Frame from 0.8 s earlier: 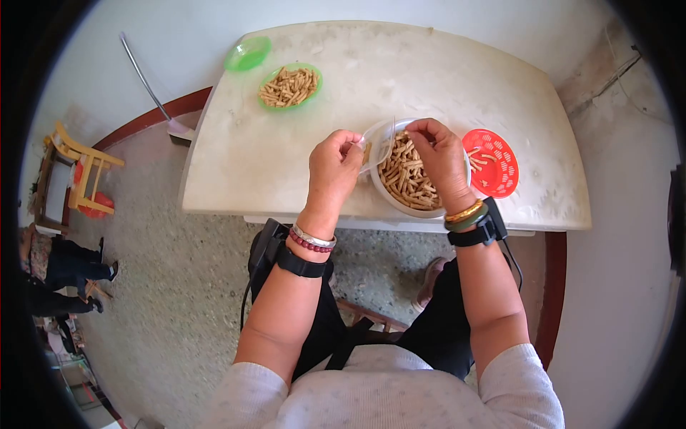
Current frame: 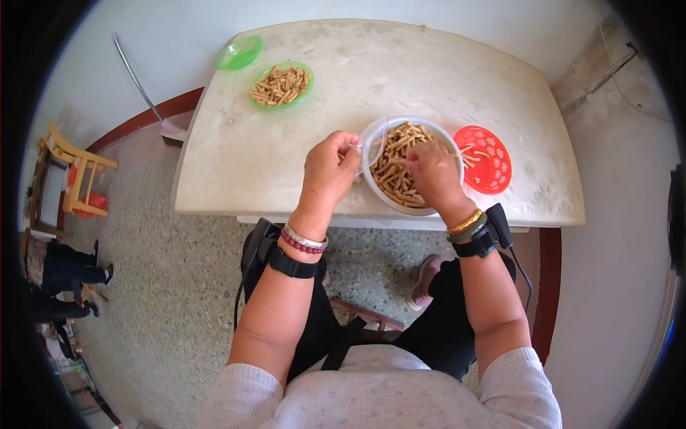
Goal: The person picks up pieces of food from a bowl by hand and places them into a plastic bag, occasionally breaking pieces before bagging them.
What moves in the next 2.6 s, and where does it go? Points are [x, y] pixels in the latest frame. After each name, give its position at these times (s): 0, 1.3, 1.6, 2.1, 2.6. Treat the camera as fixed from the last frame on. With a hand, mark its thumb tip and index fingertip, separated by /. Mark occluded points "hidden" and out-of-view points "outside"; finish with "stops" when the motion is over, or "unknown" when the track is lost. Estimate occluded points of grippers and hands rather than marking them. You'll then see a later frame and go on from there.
right hand: [412, 162]/[412, 160] [393, 140]/[392, 132] [384, 138]/[378, 127] [424, 157]/[421, 155] [415, 161]/[416, 158]

